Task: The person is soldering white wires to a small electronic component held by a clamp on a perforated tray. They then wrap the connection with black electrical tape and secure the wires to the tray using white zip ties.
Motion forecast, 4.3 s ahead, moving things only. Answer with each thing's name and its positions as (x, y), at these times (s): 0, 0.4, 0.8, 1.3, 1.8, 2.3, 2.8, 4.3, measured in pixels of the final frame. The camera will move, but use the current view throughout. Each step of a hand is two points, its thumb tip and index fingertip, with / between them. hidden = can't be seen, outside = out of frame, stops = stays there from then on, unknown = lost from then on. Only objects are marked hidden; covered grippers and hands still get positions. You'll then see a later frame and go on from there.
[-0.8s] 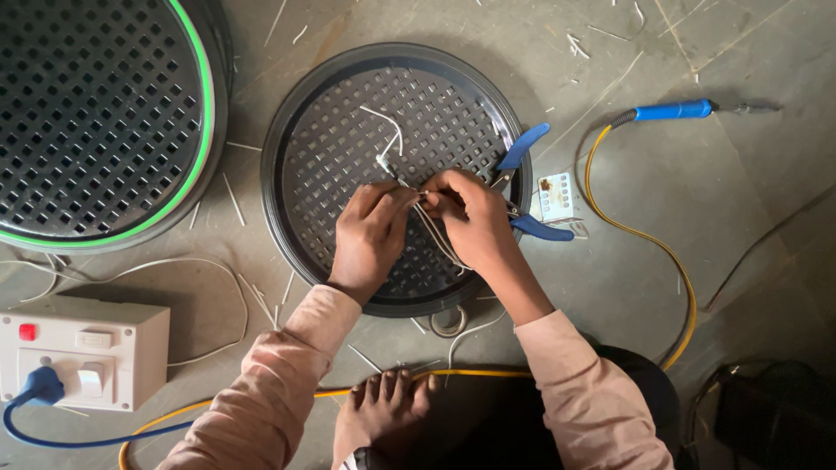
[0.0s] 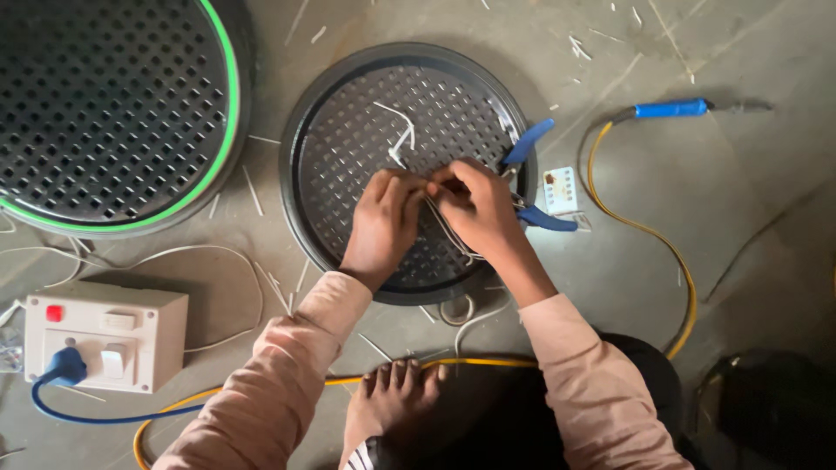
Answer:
blue-handled wire cutters: (521, 187) (521, 187) (521, 187) (521, 187) (521, 187) (511, 184) (470, 205) (459, 136)
left hand: (419, 192)/(421, 184) (415, 197)/(418, 184) (403, 198)/(426, 172) (406, 203)/(423, 176) (407, 204)/(421, 179) (415, 205)/(426, 189) (415, 205)/(417, 193) (410, 133)/(410, 124)
right hand: (442, 190)/(443, 181) (453, 180)/(454, 178) (446, 192)/(451, 187) (439, 194)/(449, 188) (430, 199)/(439, 199) (493, 207)/(507, 166) (461, 218)/(462, 195) (429, 147)/(425, 131)

